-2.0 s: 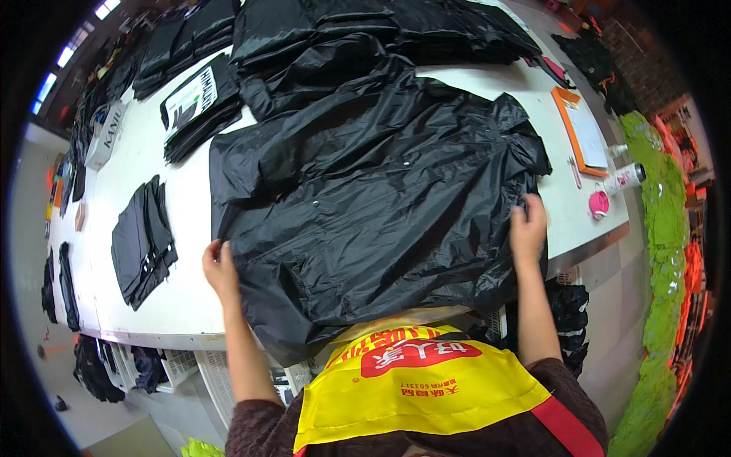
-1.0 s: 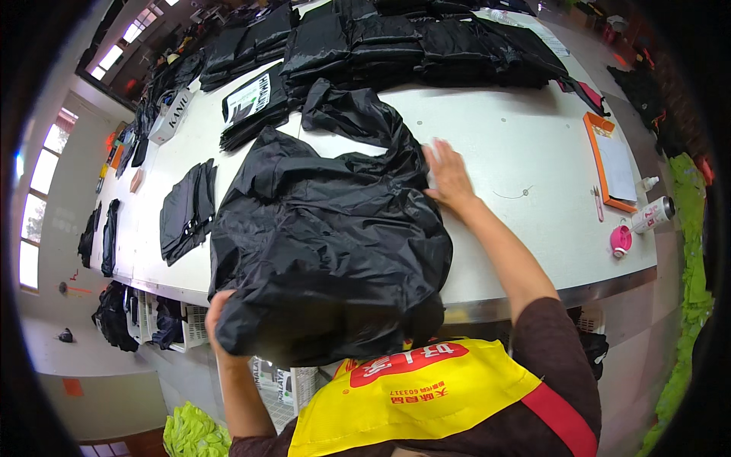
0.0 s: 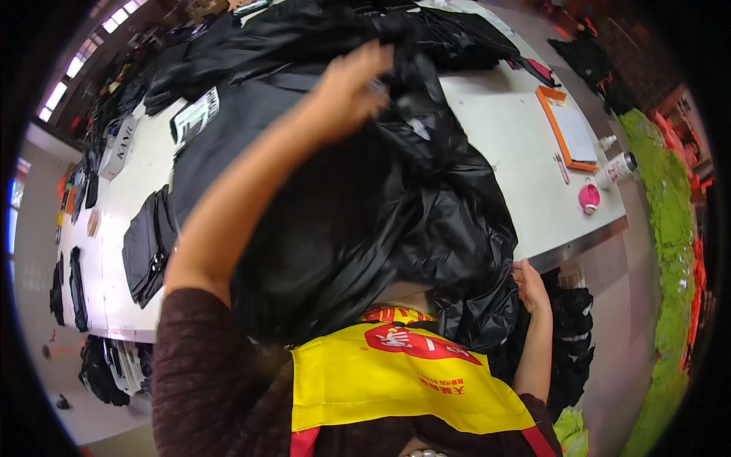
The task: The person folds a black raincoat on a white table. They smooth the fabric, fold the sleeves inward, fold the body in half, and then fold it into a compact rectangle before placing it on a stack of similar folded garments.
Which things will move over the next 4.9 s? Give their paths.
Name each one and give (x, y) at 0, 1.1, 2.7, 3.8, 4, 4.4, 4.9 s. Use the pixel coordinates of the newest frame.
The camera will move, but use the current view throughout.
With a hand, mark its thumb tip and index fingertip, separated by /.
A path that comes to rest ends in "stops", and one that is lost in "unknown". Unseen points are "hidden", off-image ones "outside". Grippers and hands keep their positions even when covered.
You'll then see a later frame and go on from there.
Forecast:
black raincoat: (354, 194) (363, 200) (364, 217) (386, 208) (383, 207) (357, 214) (357, 205)
left hand: (376, 102)/(379, 62) (261, 206)/(254, 214) (244, 322)/(247, 331) (458, 308)/(471, 285) (457, 312)/(473, 285) (417, 307)/(424, 289) (272, 270)/(252, 250)
right hand: (522, 263)/(512, 266) (464, 191)/(479, 155) (515, 207)/(532, 186) (496, 301)/(484, 291) (530, 301)/(530, 290) (451, 284)/(458, 266) (445, 276)/(433, 250)

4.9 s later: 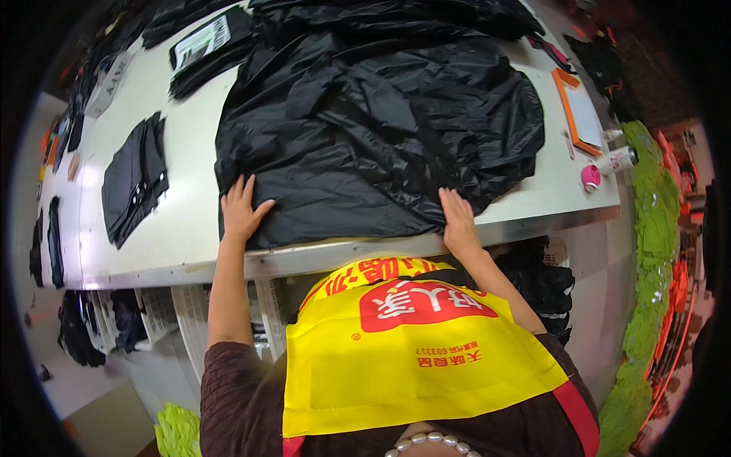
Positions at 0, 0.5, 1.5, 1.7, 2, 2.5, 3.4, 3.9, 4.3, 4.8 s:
black raincoat: (371, 137) (385, 140) (393, 153) (382, 154) (386, 151) (388, 154) (394, 157) (388, 163) (381, 159) (385, 149)
left hand: (270, 201)/(249, 179) (316, 93)/(294, 96) (207, 136)/(219, 136) (241, 170)/(236, 172) (245, 228)/(249, 217) (227, 257)/(230, 245) (248, 229)/(236, 221) (262, 234)/(249, 227) (277, 269)/(250, 256) (279, 286)/(286, 256)
right hand: (453, 222)/(444, 193) (522, 170)/(522, 154) (466, 198)/(469, 183) (477, 232)/(475, 229) (479, 245)/(481, 243) (515, 173)/(515, 167) (509, 143)/(516, 142) (478, 216)/(483, 192) (427, 290)/(433, 282) (448, 299)/(451, 286)

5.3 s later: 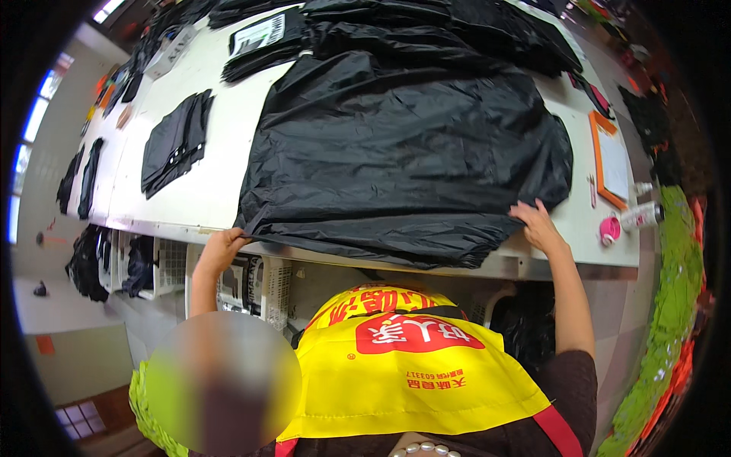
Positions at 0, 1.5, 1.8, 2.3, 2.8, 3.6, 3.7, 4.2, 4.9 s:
black raincoat: (400, 160) (401, 180) (403, 170) (395, 158) (406, 167) (409, 154) (412, 159) (410, 160) (381, 168)
left hand: (245, 240)/(243, 239) (314, 234)/(299, 195) (264, 129)/(256, 128) (276, 86)/(276, 93) (365, 130)/(366, 103) (359, 42)/(348, 47) (356, 23)/(348, 30) (279, 105)/(268, 106) (250, 131)/(276, 144)
right hand: (528, 226)/(513, 214) (441, 269)/(460, 236) (495, 186)/(497, 180) (519, 99)/(528, 108) (538, 116)/(546, 123) (501, 96)/(510, 77) (521, 104)/(523, 88) (492, 157)/(485, 142) (475, 131)/(493, 110)

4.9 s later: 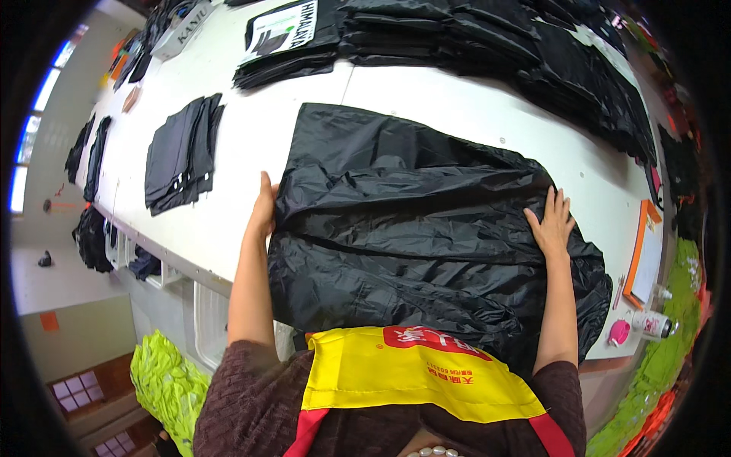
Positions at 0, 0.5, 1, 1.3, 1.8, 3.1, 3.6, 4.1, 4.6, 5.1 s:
black raincoat: (417, 234) (427, 232) (434, 236) (429, 234) (420, 233) (420, 262) (425, 266) (477, 271) (488, 280) (475, 279)
left hand: (265, 173)/(296, 186) (295, 133)/(297, 142) (306, 147)/(296, 158) (308, 140)/(285, 129) (286, 126)/(282, 117) (280, 223)/(271, 219) (275, 237)/(278, 234) (430, 261)/(424, 248) (432, 282)/(428, 258) (420, 268)/(411, 224)
right hand: (528, 211)/(553, 189) (555, 230)/(583, 219) (558, 249)/(584, 240) (554, 208)/(569, 181) (584, 186)/(582, 175) (429, 280)/(438, 249) (356, 294)/(349, 267) (353, 307)/(349, 296) (421, 239)/(420, 215) (643, 132)/(621, 138)

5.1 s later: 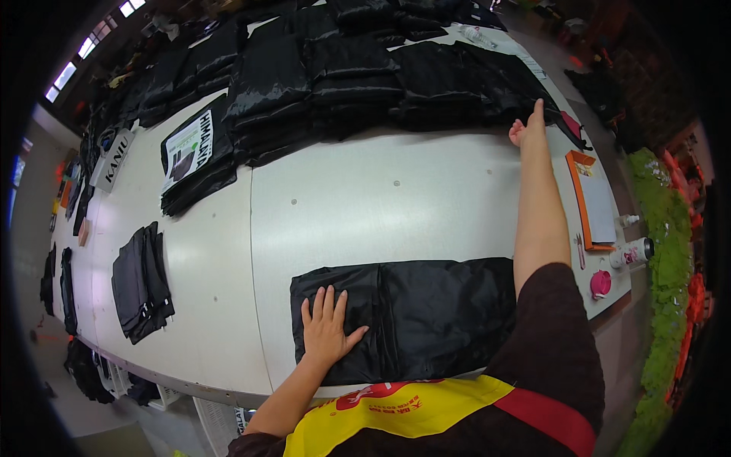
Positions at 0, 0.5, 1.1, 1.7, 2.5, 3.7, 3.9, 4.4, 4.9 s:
black raincoat: (417, 320) (417, 320) (417, 320) (417, 320) (382, 322) (371, 308) (374, 300) (374, 301) (374, 319)
folded black rain pants: (511, 86) (528, 117) (365, 313) (376, 333) hidden hidden hidden hidden hidden
pink thread snips: (580, 251) (580, 251) (580, 251) (580, 251) (580, 251) (580, 251) (580, 251) (581, 243) (542, 230)
left hand: (366, 328)/(343, 294) (367, 325)/(344, 292) (406, 377)/(388, 348) (397, 356)/(387, 313) (408, 335)/(391, 303) (275, 327)/(280, 322) (267, 324)/(269, 319) stops
right hand: (539, 98)/(522, 117) (540, 149)/(539, 153) (451, 328)/(446, 325) (483, 301)/(484, 303) (335, 359)/(339, 340) (359, 363)/(360, 358) (369, 398)/(366, 390) (572, 243)/(577, 243) (540, 219)/(534, 222)

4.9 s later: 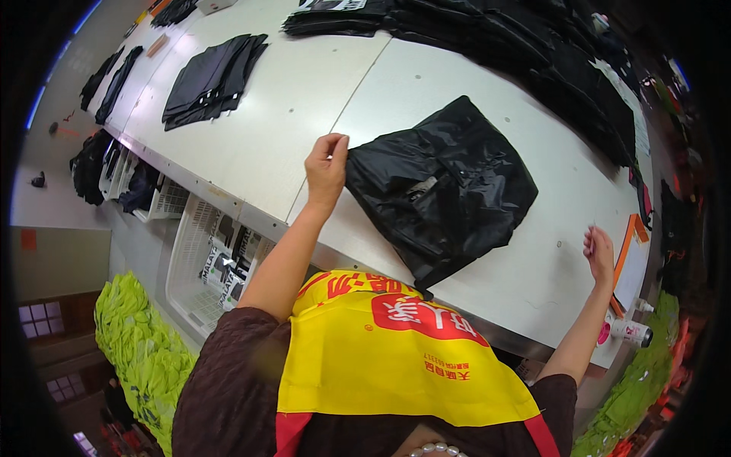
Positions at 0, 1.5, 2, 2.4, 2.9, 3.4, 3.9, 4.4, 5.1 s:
black raincoat: (442, 192) (442, 188) (448, 190) (451, 193) (453, 191) (453, 192) (459, 195) (458, 204) (460, 222)
pink thread snips: (592, 235) (571, 232) (565, 303) (565, 303) (565, 303) (565, 303) hidden hidden hidden
left hand: (344, 141)/(343, 140) (328, 118)/(327, 110) (398, 173)/(391, 158) (416, 237)/(405, 220) (402, 247)/(429, 224) (411, 222)/(439, 209) (426, 218)/(436, 206) (421, 218)/(437, 209) (445, 242)/(450, 231)
right hand: (593, 229)/(587, 228) (564, 234)/(568, 233) outside unknown

